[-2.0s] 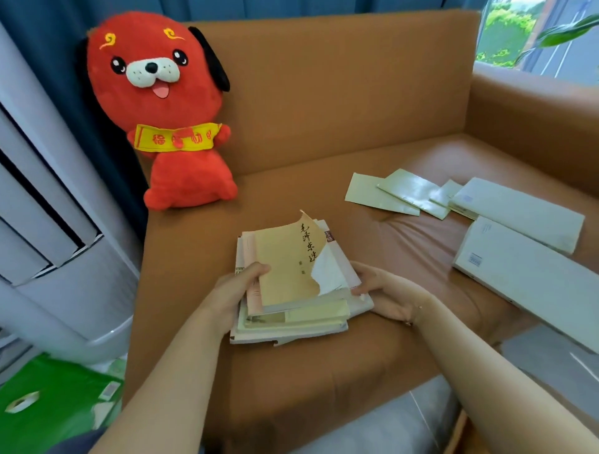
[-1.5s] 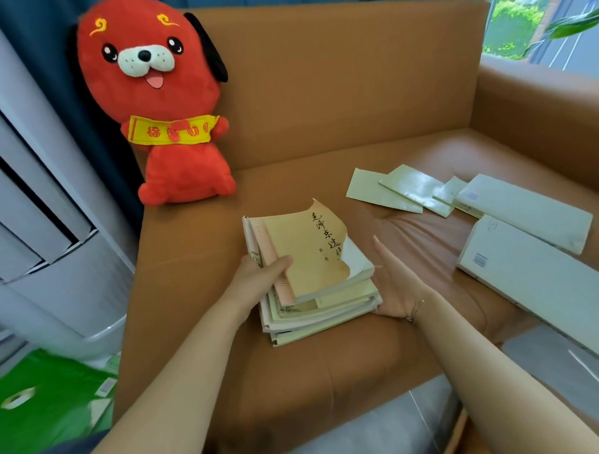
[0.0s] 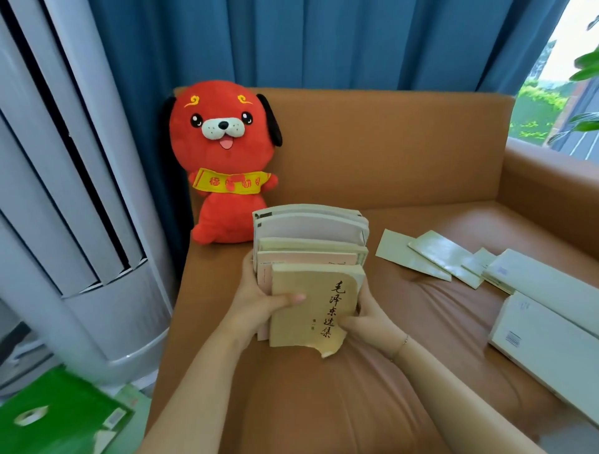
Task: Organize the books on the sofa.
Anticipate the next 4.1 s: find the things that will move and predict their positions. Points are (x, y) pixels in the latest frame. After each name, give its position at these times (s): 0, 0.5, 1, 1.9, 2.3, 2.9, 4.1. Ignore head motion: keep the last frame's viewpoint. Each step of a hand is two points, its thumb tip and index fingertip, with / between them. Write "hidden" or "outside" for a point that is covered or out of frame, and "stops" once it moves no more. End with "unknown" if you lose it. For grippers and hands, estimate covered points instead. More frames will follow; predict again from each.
stack of assorted books: (311, 236) (305, 223) (319, 234) (295, 371) (318, 372) stops
yellow book with torn cover: (313, 307) (313, 295) (322, 301) (294, 316) (288, 324) stops
pink book: (299, 258) (304, 245) (317, 250) hidden hidden hidden hidden
white paperback book: (552, 354) (552, 354) (552, 354) (552, 354) (552, 354) outside (483, 329)
white paperback book: (550, 288) (550, 288) (550, 288) (550, 288) (550, 288) (550, 288) (573, 288)
left hand: (308, 304)/(273, 250) (301, 288)/(270, 247) (312, 300)/(274, 258) (286, 293)/(244, 303) (352, 290)/(352, 281) (412, 333)/(421, 329) (397, 313)/(388, 320)
right hand: (341, 324)/(340, 271) (315, 306)/(329, 264) (316, 307)/(335, 272) (303, 302)/(307, 311) (409, 308)/(403, 316) (535, 359)/(528, 340) (525, 306)/(519, 296)

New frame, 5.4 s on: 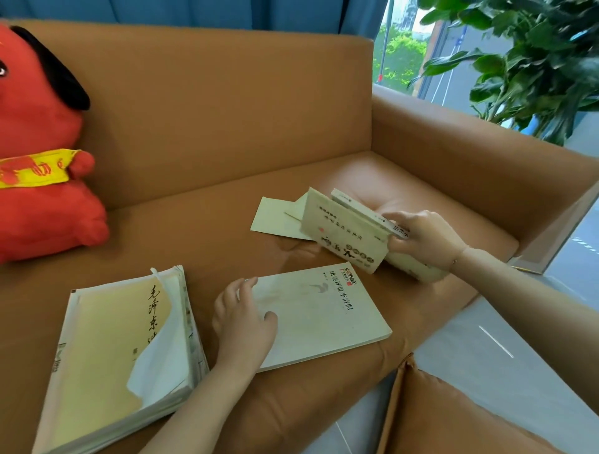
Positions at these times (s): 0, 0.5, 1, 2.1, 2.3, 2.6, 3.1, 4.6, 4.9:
yellow book with torn cover: (122, 356) (122, 356) (122, 356) (122, 356) (122, 356) (122, 356) (122, 356) (122, 356) (106, 342)
white paperback book: (314, 314) (265, 374) stops
white paperback book: (393, 239) (329, 194) (376, 298) (352, 300) (352, 305) (351, 303) (324, 364) stops
pale green booklet: (343, 231) (301, 244) (281, 298) (299, 330) (297, 336) (299, 340) (312, 336) (293, 284) (265, 260)
pale green booklet: hidden (379, 290) (343, 340) (358, 327) (360, 349) (354, 361) (259, 334) hidden hidden
left hand: (265, 308)/(255, 274) (258, 264)/(225, 254) (249, 297)/(231, 295) (256, 337)/(241, 317) (260, 335)/(235, 314) (250, 337)/(233, 305) (269, 328)/(267, 314) (250, 288)/(246, 270) (187, 328)/(159, 304)
right hand: (387, 239)/(377, 215) (364, 213)/(348, 207) (336, 277)/(324, 268) (358, 303)/(362, 290) (356, 307)/(343, 305) (342, 307)/(347, 310) (335, 331)/(339, 293) (320, 277)/(322, 258) (291, 271)/(286, 258)

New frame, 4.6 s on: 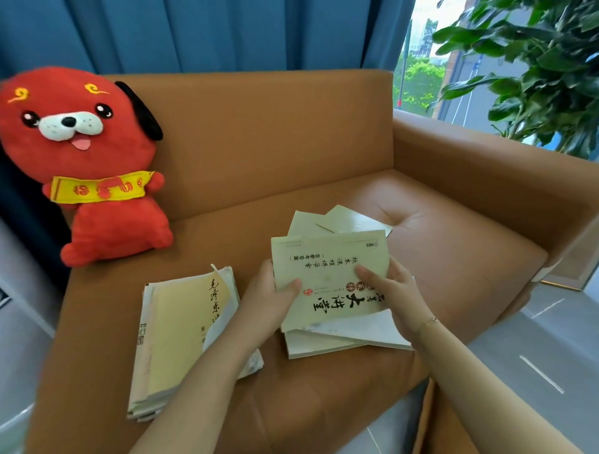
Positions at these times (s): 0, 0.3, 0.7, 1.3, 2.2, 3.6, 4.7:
yellow book with torn cover: (185, 330) (179, 322) (154, 307) (101, 316) stops
pale green booklet: (331, 278) (304, 260) (300, 281) (275, 281) (276, 321) (246, 280) (225, 312)
pale green booklet: (354, 222) (354, 222) (354, 222) (354, 222) (354, 222) (312, 185) (264, 319)
pale green booklet: (307, 226) (307, 226) (307, 226) (307, 226) (307, 226) (310, 243) (236, 286)
left hand: (299, 276)/(295, 261) (246, 309)/(220, 293) (192, 320)/(202, 284) (155, 308)/(147, 291) (245, 284)/(247, 281) (235, 275)/(241, 269) (244, 315)/(247, 301)
right hand: (356, 269)/(356, 255) (331, 265)/(325, 256) (319, 281)/(315, 276) (300, 282)/(288, 283) (290, 282)/(281, 277) (339, 216)/(332, 208) (270, 261)/(259, 245)

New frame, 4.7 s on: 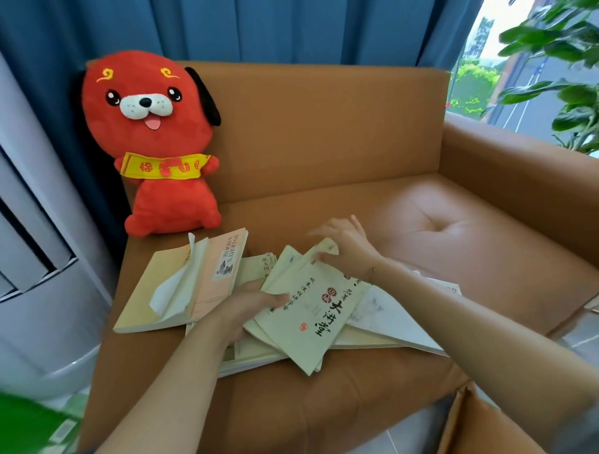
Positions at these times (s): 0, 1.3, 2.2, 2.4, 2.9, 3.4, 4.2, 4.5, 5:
yellow book with torn cover: (161, 286) (161, 286) (208, 272) (218, 272) (234, 252) (242, 296) (274, 333) (289, 351) hidden
pink book: (219, 271) (219, 271) (225, 310) (228, 313) hidden hidden hidden hidden hidden
pale green booklet: (309, 307) (281, 257) (242, 250) (247, 252) (267, 224) (258, 258) (270, 288) (279, 301) (247, 305)
left hand: (290, 300)/(292, 287) (269, 248)/(263, 235) (222, 273)/(177, 281) (227, 274)/(186, 277) (223, 246)/(202, 240) (238, 267)/(225, 266) (265, 282)/(255, 283) (266, 294)/(262, 290) (242, 291)/(226, 293)
right hand: (317, 251)/(307, 235) (294, 260)/(299, 252) (259, 256)/(245, 252) (269, 257)/(254, 255) (285, 231)/(267, 231) (282, 258)/(268, 256) (287, 277)/(290, 279) (293, 298)/(296, 287) (265, 293)/(268, 286)

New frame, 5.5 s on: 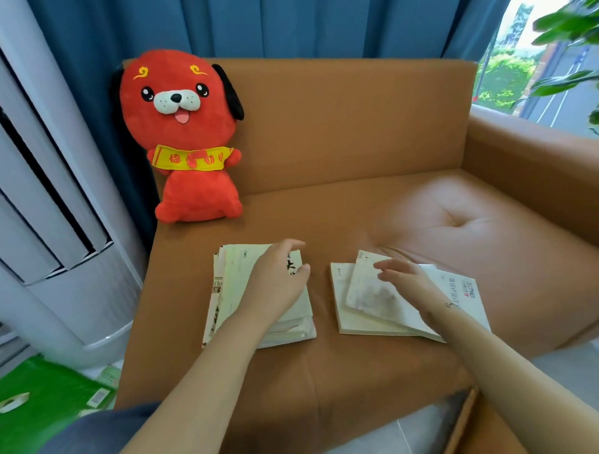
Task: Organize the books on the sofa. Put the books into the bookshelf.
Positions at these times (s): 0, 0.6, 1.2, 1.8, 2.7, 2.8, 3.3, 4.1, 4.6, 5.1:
white paperback book: (360, 316) (394, 319) (391, 290) (178, 412) hidden hidden hidden outside hidden hidden
white paperback book: (416, 298) (396, 299) (397, 282) (317, 246) outside hidden outside outside outside hidden
left hand: (306, 264)/(307, 241) (363, 283)/(333, 280) (379, 276)/(365, 277) (260, 227)/(256, 224) unknown
right hand: (381, 275)/(371, 266) (390, 301)/(382, 275) (434, 295)/(471, 313) (348, 227)/(336, 222) outside outside outside outside outside outside

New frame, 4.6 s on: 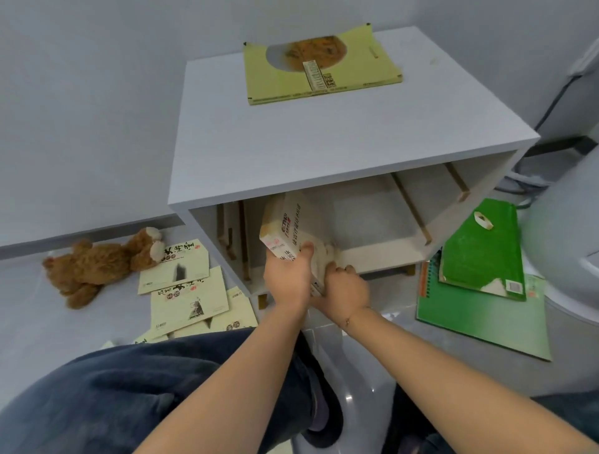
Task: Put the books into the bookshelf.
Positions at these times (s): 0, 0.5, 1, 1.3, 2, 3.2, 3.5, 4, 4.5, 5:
white paperback book: (275, 245) (247, 235) (241, 236) (240, 237) (243, 239) hidden hidden hidden hidden hidden
white paperback book: (299, 239) (267, 232) (255, 234) (253, 236) (256, 236) hidden hidden hidden hidden hidden
left hand: (309, 241)/(291, 239) (273, 233)/(261, 231) (268, 285)/(263, 271) (269, 292)/(267, 284) (268, 290)/(271, 282) outside outside unknown
right hand: (307, 293)/(331, 266) (271, 274)/(278, 233) (259, 264)/(261, 220) (256, 267)/(260, 212) (271, 260)/(262, 222) outside unknown

